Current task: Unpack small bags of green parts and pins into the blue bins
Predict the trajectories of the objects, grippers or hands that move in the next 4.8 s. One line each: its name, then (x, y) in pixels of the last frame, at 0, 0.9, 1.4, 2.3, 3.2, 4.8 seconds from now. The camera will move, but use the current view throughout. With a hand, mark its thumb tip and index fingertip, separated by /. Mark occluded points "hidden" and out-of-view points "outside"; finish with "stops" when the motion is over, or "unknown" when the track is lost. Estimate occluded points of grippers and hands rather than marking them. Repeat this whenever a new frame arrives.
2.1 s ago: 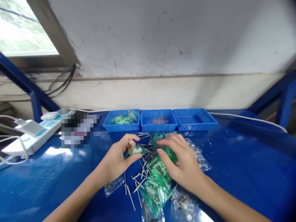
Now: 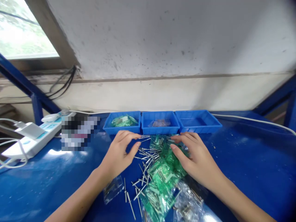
small clear bag of metal pins: (113, 189) (146, 151) (160, 153) (159, 160) (161, 158) (159, 120)
left hand: (137, 142)/(140, 137) (145, 139)/(144, 135) (154, 155)/(157, 159) (156, 156)/(158, 158) (149, 157)/(165, 158) (159, 168)/(161, 166)
right hand: (172, 146)/(169, 142) (164, 159)/(161, 150) (169, 153)/(167, 155) (164, 158)/(165, 165) (168, 154)/(165, 168) (177, 142)/(173, 143)

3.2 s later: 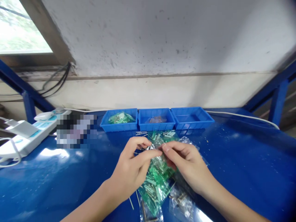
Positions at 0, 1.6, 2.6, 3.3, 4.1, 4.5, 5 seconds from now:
small clear bag of metal pins: (157, 151) (155, 117) stops
small clear bag of metal pins: hidden (186, 184) (186, 185) (166, 151) (157, 142) (158, 146) (156, 145)
left hand: (146, 150)/(161, 150) (156, 160)/(158, 159) (180, 190)/(184, 190) (158, 160)/(166, 157) (151, 146)/(153, 147) (157, 156)/(161, 153) (151, 142)/(151, 146)
right hand: (163, 146)/(161, 159) (172, 136)/(169, 137) (178, 140)/(167, 138) (166, 146)/(162, 139) (164, 158)/(159, 149) (166, 149)/(160, 147) (169, 157)/(167, 133)

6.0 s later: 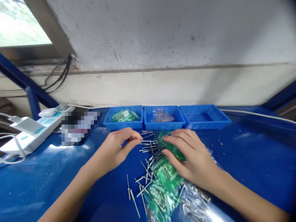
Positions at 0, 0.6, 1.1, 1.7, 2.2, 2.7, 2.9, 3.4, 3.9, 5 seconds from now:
silver rivet pin: (147, 142) (165, 159) (168, 164) (169, 163) (211, 118) (203, 117) stops
silver rivet pin: hidden hidden hidden hidden hidden (157, 154) (165, 161) (165, 161) (166, 161) hidden
left hand: (140, 140)/(142, 142) (159, 159)/(161, 157) (158, 158)/(159, 161) (159, 157)/(164, 160) (142, 152)/(142, 150) (150, 152)/(150, 156) (158, 159)/(159, 166) (158, 162)/(159, 162) (158, 163)/(162, 160) (149, 149)/(151, 151)
right hand: (168, 152)/(165, 142) (174, 160)/(171, 158) (174, 163)/(171, 162) (174, 166)/(170, 164) (216, 114)/(216, 112) (171, 163)/(166, 151) (173, 164)/(168, 161) (172, 165)/(169, 162) (175, 165)/(171, 163) (192, 144)/(191, 143)

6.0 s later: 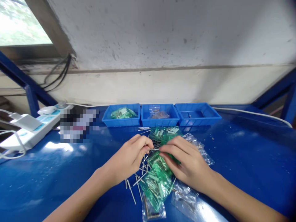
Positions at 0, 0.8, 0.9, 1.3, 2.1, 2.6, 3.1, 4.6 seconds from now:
silver rivet pin: hidden hidden hidden hidden hidden hidden (146, 144) (158, 148)
left hand: (146, 146)/(151, 150) (150, 150)/(151, 155) (151, 151)/(153, 150) (150, 150)/(150, 157) (152, 155)/(156, 153) (147, 147)/(153, 148) (140, 141)/(141, 144) (150, 148)/(155, 144)
right hand: (164, 155)/(159, 151) (165, 155)/(161, 152) (166, 154)/(162, 152) (166, 157)/(162, 154) (167, 156)/(163, 154) (173, 150)/(171, 149) (171, 142)/(169, 132) (170, 152)/(163, 143)

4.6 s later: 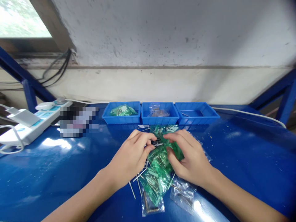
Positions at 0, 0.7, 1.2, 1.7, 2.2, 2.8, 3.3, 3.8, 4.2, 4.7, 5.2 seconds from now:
left hand: (151, 145)/(156, 141) (152, 146)/(154, 149) (152, 145)/(153, 148) (153, 146)/(153, 151) (152, 148)/(153, 153) (148, 146)/(152, 149) (139, 146)/(139, 149) (149, 143)/(150, 144) (150, 145)/(153, 147) (152, 145)/(152, 147) (153, 149)/(154, 148)
right hand: (170, 149)/(163, 140) (167, 150)/(162, 148) (166, 150)/(163, 146) (167, 152)/(164, 148) (167, 154)/(164, 148) (172, 148)/(168, 145) (178, 130)/(179, 118) (165, 149)/(160, 145) (166, 149)/(162, 147) (164, 149)/(162, 145) (167, 145)/(165, 148)

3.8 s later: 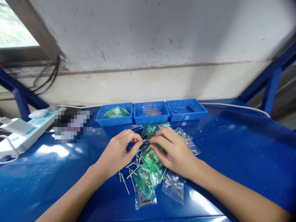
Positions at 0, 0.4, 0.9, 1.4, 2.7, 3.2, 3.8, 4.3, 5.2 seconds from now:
silver rivet pin: (146, 141) (147, 145) (149, 144) (149, 146) (148, 147) (185, 105) hidden hidden hidden
silver rivet pin: hidden hidden hidden hidden hidden (141, 143) (147, 148) (149, 148) (146, 151)
left hand: (139, 143)/(141, 143) (140, 144)/(143, 146) (141, 145)/(142, 146) (143, 148)/(144, 147) (140, 146)/(142, 149) (132, 144)/(138, 145) (141, 149)/(144, 147) (142, 147)/(146, 149) (142, 145)/(140, 158)
right hand: (154, 147)/(150, 144) (154, 147)/(151, 145) (153, 147)/(151, 144) (156, 144)/(154, 147) (152, 153)/(150, 147) (188, 110)/(196, 98) (151, 151)/(147, 148) (152, 150)/(148, 148) (151, 153)/(146, 151)

